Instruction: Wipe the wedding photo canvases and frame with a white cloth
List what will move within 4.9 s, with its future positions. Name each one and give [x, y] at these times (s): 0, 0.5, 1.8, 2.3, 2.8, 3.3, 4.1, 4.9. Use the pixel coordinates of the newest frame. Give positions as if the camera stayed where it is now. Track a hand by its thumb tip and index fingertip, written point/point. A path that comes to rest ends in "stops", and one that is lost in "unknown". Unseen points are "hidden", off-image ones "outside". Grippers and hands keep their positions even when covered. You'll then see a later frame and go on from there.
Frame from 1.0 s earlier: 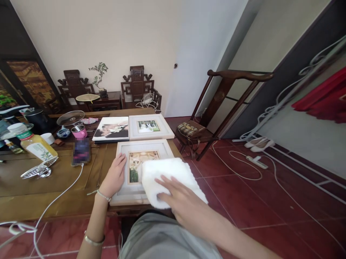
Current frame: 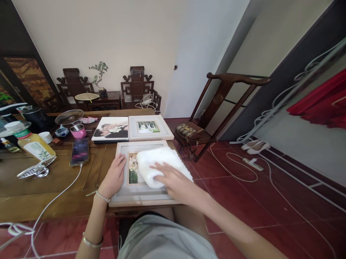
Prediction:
folded white cloth: [162, 166] [163, 151] [172, 190] [160, 142] [171, 177] [160, 147] [156, 174] [162, 187]
right hand: [172, 184]/[153, 181] [170, 168]/[154, 163] [184, 216]/[158, 211] [163, 155]/[150, 149] [179, 199]/[157, 194] [163, 161]/[149, 157] [165, 194]/[148, 192] [170, 206]/[150, 207]

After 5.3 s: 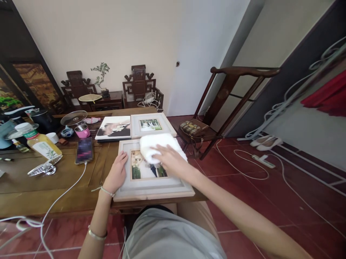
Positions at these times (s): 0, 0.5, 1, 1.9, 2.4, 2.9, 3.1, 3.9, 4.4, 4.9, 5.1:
folded white cloth: [161, 148] [155, 169] [154, 154] [167, 175] [168, 142] [144, 142] [161, 141] [177, 167] [171, 145] [188, 179] [181, 165]
left hand: [124, 164]/[131, 155] [124, 165]/[130, 154] [128, 163]/[131, 155] [133, 164]/[134, 154] stops
right hand: [166, 162]/[150, 159] [160, 184]/[145, 185] [157, 167]/[143, 164] [170, 196]/[155, 198] [176, 158]/[162, 155] [142, 153]/[137, 154] [161, 150]/[154, 152] [202, 180]/[183, 182] [172, 157]/[162, 155] [201, 199]/[180, 200] [189, 184]/[170, 180]

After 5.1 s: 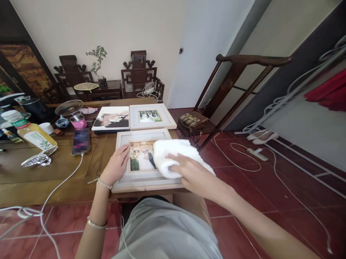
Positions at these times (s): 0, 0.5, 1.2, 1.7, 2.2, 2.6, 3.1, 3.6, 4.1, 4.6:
folded white cloth: [180, 158] [167, 134] [173, 161] [165, 132] [172, 152] [173, 162] [164, 133] [172, 159] [166, 142] [167, 152]
right hand: [187, 176]/[168, 172] [166, 148]/[156, 144] [180, 181]/[161, 175] [165, 145]/[154, 139] [174, 167]/[160, 165] [181, 182]/[161, 178] [167, 146]/[154, 141] [180, 178]/[161, 176] [168, 158]/[153, 151] [172, 168]/[155, 167]

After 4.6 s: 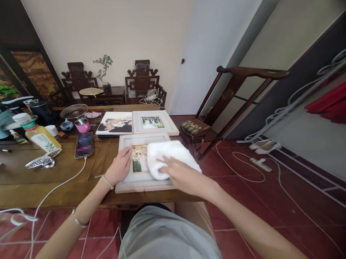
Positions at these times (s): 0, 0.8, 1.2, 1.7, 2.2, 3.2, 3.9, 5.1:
folded white cloth: [170, 159] [159, 139] [166, 175] [152, 138] [161, 184] [148, 167] [170, 130] [184, 162]
right hand: [175, 175]/[159, 173] [159, 153]/[148, 149] [172, 196]/[153, 193] [155, 152]/[143, 151] [168, 201]/[151, 205] [148, 191]/[139, 187] [178, 145]/[165, 140] [190, 175]/[178, 179]

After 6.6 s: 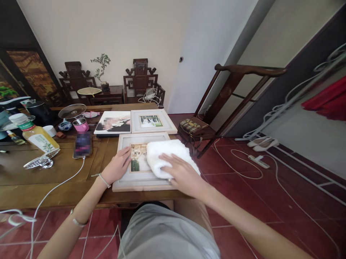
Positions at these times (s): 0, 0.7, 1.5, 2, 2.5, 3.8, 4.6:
folded white cloth: [170, 158] [171, 165] [161, 137] [169, 171] [161, 135] [154, 152] [149, 138]
right hand: [173, 176]/[159, 169] [175, 185]/[160, 181] [159, 151]/[150, 147] [172, 192]/[156, 188] [156, 145]/[149, 140] [151, 165]/[142, 163] [148, 151]/[138, 148]

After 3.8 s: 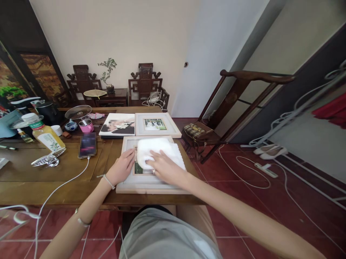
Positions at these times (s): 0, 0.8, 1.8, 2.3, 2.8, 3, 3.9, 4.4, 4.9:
folded white cloth: [158, 155] [154, 141] [149, 147] [166, 171] [185, 130] [156, 122] [181, 128] [175, 145] [192, 175]
left hand: [134, 160]/[138, 152] [133, 159]/[138, 152] [131, 156]/[130, 140] [136, 158]/[136, 147] [136, 162]/[138, 154] [136, 162]/[138, 153] unknown
right hand: [155, 168]/[146, 165] [152, 153]/[142, 151] [142, 163]/[135, 160] [164, 191]/[154, 190] [184, 132]/[183, 124] [156, 135]/[148, 133] [184, 137]/[173, 135] [179, 154]/[167, 154] [198, 195]/[177, 191]

